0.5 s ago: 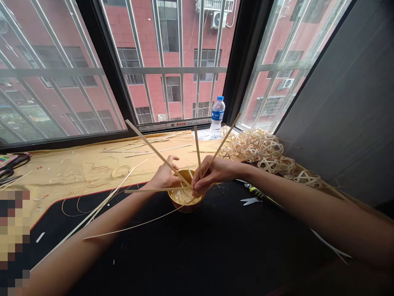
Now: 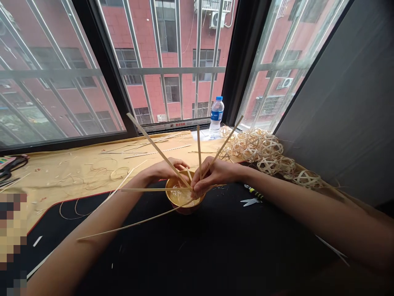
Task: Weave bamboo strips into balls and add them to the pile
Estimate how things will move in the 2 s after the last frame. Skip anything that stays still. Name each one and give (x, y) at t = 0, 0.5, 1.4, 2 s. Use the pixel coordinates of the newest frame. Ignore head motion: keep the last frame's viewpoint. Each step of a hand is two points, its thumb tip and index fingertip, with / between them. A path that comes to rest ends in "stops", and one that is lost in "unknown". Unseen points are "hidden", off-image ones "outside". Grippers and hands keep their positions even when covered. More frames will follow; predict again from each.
star of interlaced bamboo strips: (191, 192) (194, 192) (204, 158) (198, 158)
left hand: (193, 181)/(191, 174) (195, 190)/(195, 169) (171, 169)/(171, 171) (155, 175)/(153, 167)
right hand: (197, 193)/(191, 191) (197, 193)/(192, 191) (205, 150)/(202, 150) (202, 157)/(201, 153)

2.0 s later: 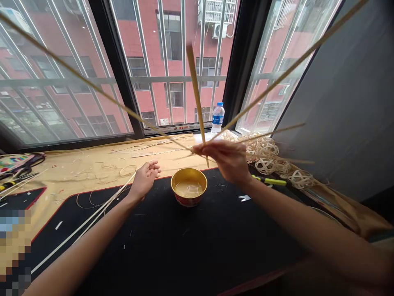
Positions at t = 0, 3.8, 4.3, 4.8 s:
star of interlaced bamboo strips: (200, 150) (183, 208) (183, 209) (187, 203)
right hand: (203, 150)/(203, 146) (191, 216)/(181, 214) (190, 215)/(180, 214) (193, 207)/(181, 204)

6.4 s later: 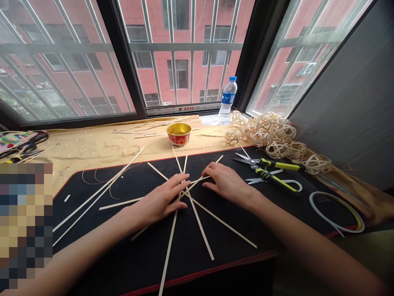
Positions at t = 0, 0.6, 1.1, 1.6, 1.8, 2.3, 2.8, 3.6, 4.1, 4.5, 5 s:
left hand: (183, 204)/(190, 185) (184, 200)/(193, 190) (185, 199)/(194, 190) (183, 198)/(179, 190) (183, 196)/(180, 190) (185, 195)/(180, 190) (186, 195)/(180, 190) (187, 196)/(183, 184) (188, 200)/(188, 187) (188, 200)/(188, 191) (177, 189)/(179, 184)
right hand: (204, 184)/(202, 178) (197, 182)/(202, 181) (196, 184)/(200, 183) (194, 185)/(196, 185) (193, 186)/(196, 185) (193, 186)/(196, 185) (192, 186)/(196, 186) (203, 183)/(204, 184) (203, 208)/(203, 198) (205, 208)/(201, 201) (199, 185)/(196, 183)

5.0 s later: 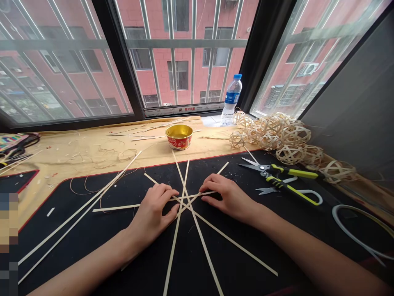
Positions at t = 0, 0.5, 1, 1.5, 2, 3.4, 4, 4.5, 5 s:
left hand: (177, 202)/(180, 195) (181, 201)/(184, 197) (182, 200)/(186, 194) (181, 200)/(187, 190) (181, 200)/(188, 194) (184, 200)/(188, 189) (185, 201)/(184, 192) (185, 203)/(190, 184) (185, 203)/(190, 184)
right hand: (203, 196)/(200, 194) (199, 196)/(201, 197) (198, 196)/(191, 189) (197, 196)/(190, 191) (192, 204)/(185, 194) (191, 207)/(185, 178) (184, 213)/(183, 180) (185, 215)/(183, 181) (186, 217)/(184, 181)

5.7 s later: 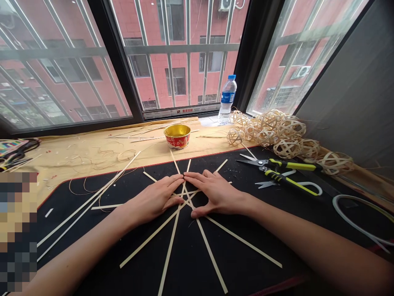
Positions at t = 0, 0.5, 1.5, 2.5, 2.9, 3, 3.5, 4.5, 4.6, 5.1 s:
left hand: (185, 200)/(187, 181) (183, 199)/(189, 183) (184, 222)/(188, 182) stops
right hand: (189, 219)/(183, 177) (190, 221)/(182, 179) (190, 224)/(180, 178) (191, 224)/(181, 176) (191, 224)/(182, 178) (191, 225)/(182, 178) (191, 224)/(182, 178) (200, 175)/(194, 167) (200, 177)/(193, 172) (188, 203)/(184, 183)

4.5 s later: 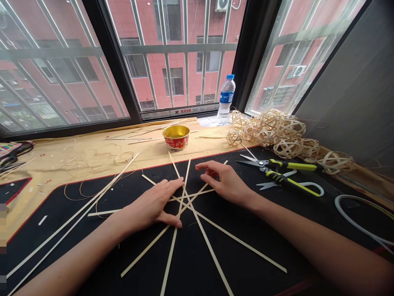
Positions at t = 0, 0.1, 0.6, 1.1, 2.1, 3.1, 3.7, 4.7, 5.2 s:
thin coiled bamboo strip: (124, 158) (124, 158) (124, 158) (124, 158) (124, 158) (124, 158) (124, 158) (125, 157) (152, 103)
left hand: (183, 226)/(189, 183) (183, 227)/(189, 183) (182, 228)/(190, 188) (185, 223)/(190, 192) (197, 223)/(203, 202) (174, 172)/(175, 162) (158, 135)/(167, 141) (133, 154)/(125, 158) (153, 111)/(150, 112)
right hand: (201, 177)/(194, 169) (200, 179)/(194, 174) (189, 207)/(184, 186) (224, 148)/(224, 147) (202, 157)/(195, 153) (187, 166)/(180, 160) (188, 165)/(182, 154) (187, 167)/(178, 161) (186, 166)/(177, 161)

